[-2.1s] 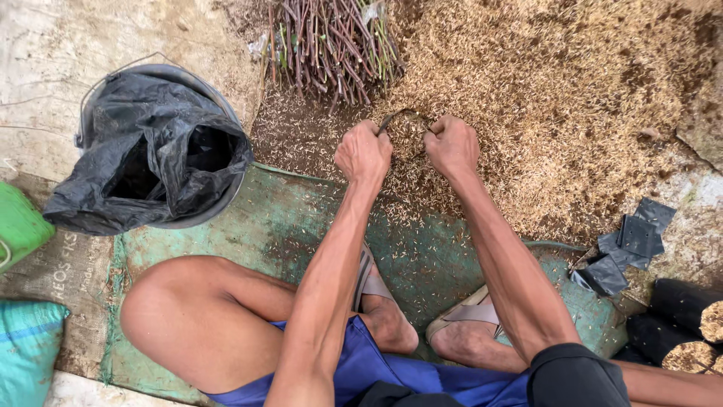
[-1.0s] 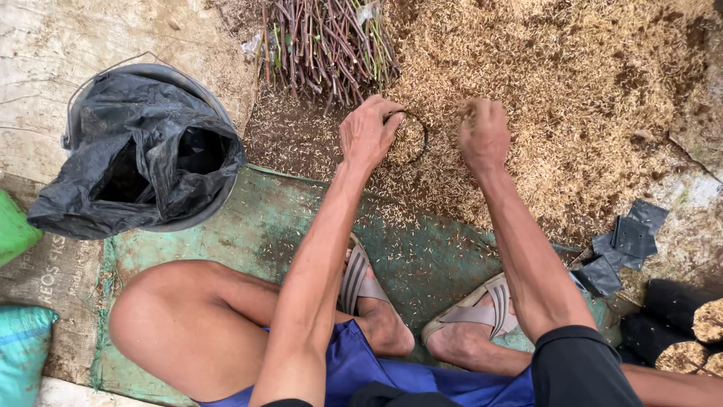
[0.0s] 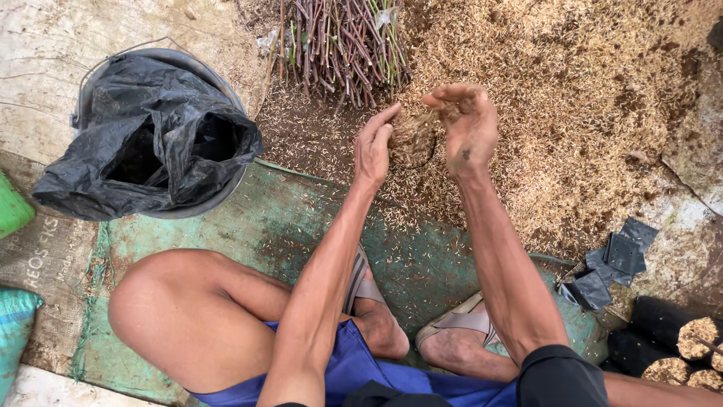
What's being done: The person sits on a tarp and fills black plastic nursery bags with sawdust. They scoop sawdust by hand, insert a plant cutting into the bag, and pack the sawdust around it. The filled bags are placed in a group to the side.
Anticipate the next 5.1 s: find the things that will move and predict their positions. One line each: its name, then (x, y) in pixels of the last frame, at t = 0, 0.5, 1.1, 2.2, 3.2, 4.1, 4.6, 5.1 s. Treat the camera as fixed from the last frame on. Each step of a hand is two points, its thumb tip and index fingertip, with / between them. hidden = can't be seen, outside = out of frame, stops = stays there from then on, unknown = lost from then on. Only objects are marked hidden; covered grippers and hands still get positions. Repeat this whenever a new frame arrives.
black nursery bag filled with sawdust: (411, 141) (416, 150) (413, 146) (415, 145) (411, 147) outside outside outside
left hand: (386, 123)/(398, 102) (396, 152)/(400, 125) (395, 156)/(391, 146) (390, 147)/(390, 131) (381, 138)/(379, 154) (586, 205)/(558, 216) outside outside
right hand: (481, 92)/(459, 93) (436, 144)/(425, 119) (429, 153)/(424, 142) (433, 150)/(430, 137) (435, 146)/(431, 149) outside outside outside

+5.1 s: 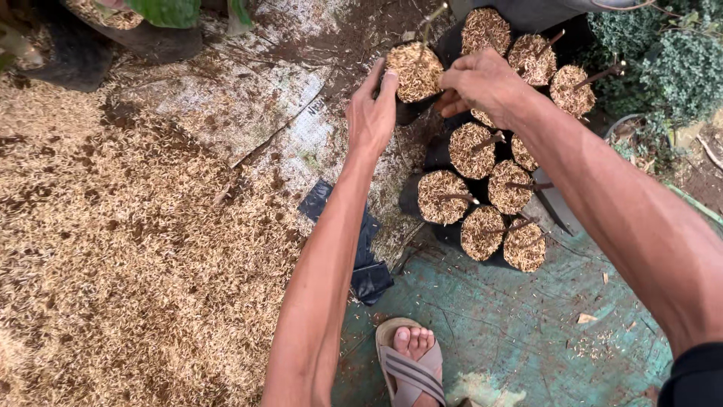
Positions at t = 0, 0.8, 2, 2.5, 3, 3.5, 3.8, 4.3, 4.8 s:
black nursery bag filled with sawdust: (413, 77) (447, 75) hidden (387, 217) stops
black plastic nursery bag: (372, 282) (372, 282) (372, 282) (362, 283) outside outside outside outside outside
left hand: (394, 66)/(378, 48) (425, 65)/(419, 57) outside outside outside outside outside outside outside
right hand: (442, 80)/(440, 84) (468, 94)/(476, 101) (256, 251)/(262, 242) (366, 265)/(370, 246) outside outside outside outside outside

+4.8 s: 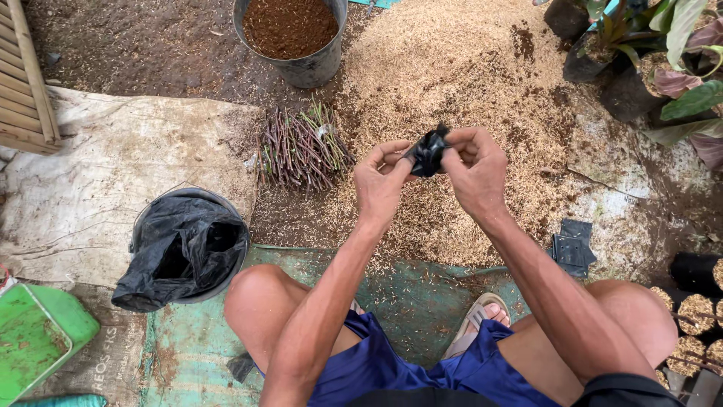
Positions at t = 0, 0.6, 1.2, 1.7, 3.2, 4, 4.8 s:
black plastic nursery bag: (428, 153) (426, 148) (433, 152) (429, 138) (444, 146) (470, 163) (479, 165)
left hand: (413, 161)/(410, 145) (419, 163)/(412, 156) (404, 159)/(404, 136) (418, 154)/(414, 133) (430, 175)/(438, 146) (442, 173)/(430, 141) (439, 178)/(428, 140)
right hand: (446, 151)/(446, 145) (443, 158)/(451, 142) (466, 147)/(469, 139) (433, 171)/(427, 166) (453, 146)/(444, 137) (437, 158)/(450, 145) (474, 150)/(474, 139)

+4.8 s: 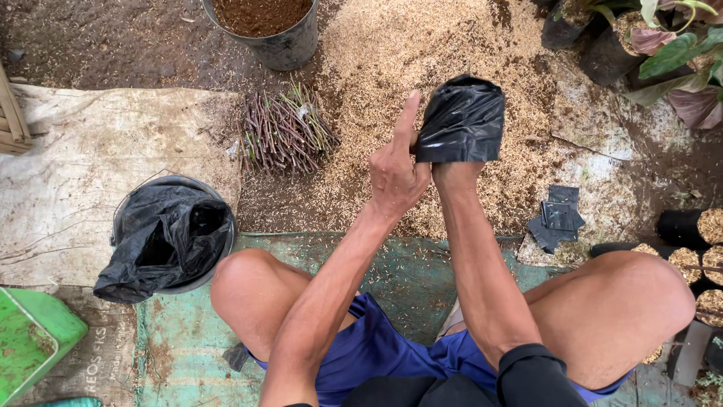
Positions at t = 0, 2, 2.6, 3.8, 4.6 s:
black plastic nursery bag: (461, 120) (352, 135) (393, 171) (409, 177) (413, 181)
left hand: (422, 140)/(408, 96) (327, 118)/(325, 110) (376, 159)/(376, 162) (397, 176)/(397, 162) (388, 173)/(392, 177)
right hand: (455, 110)/(455, 100) (406, 222)/(390, 222) (432, 129)/(437, 119) (429, 167)/(432, 144) (440, 139)/(434, 143)

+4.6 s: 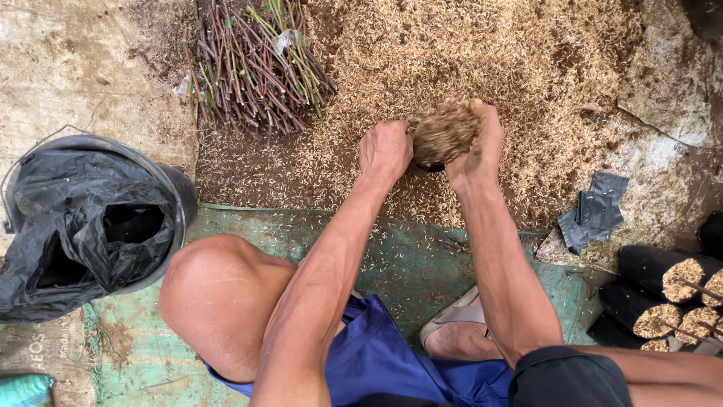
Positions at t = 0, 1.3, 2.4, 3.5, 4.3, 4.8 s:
left hand: (396, 137)/(401, 142) (399, 139)/(407, 117) (400, 142)/(403, 112) (364, 170)/(366, 171) (346, 158)/(352, 165) (337, 151)/(339, 155)
right hand: (477, 105)/(468, 109) (422, 150)/(417, 149) (480, 122)/(472, 108) (385, 101)/(389, 100) (312, 62)/(311, 49) (303, 76)/(304, 56)

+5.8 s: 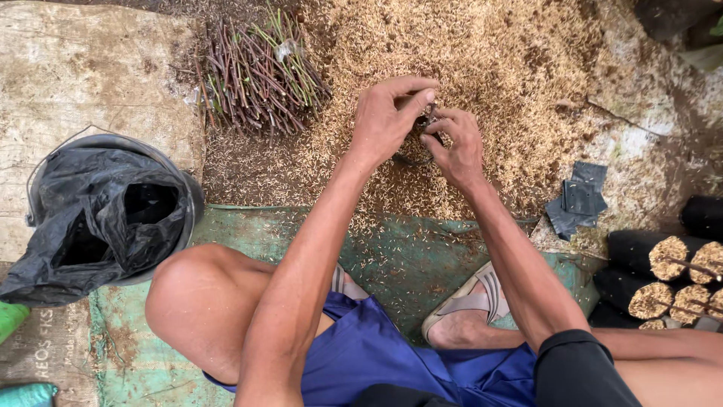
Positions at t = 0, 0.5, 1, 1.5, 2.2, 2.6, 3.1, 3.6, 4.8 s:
thin brown plant cutting: (430, 111) (426, 126) (423, 138) (422, 137) (415, 137) (415, 137) (411, 138) (420, 126) (422, 134)
left hand: (429, 96)/(433, 85) (425, 127)/(427, 117) (415, 140)/(420, 134) (417, 139)/(420, 133) (408, 145)/(420, 128) (398, 150)/(410, 123) (400, 139)/(403, 134) (403, 130)/(414, 122) (410, 137)/(419, 132)
right hand: (424, 136)/(430, 132) (418, 144)/(422, 136) (421, 150)/(416, 132) (445, 108)/(438, 103) (453, 122)/(455, 98) (454, 123)/(455, 99) (452, 123)/(458, 109) (459, 131)/(467, 121) (498, 88)/(466, 106)

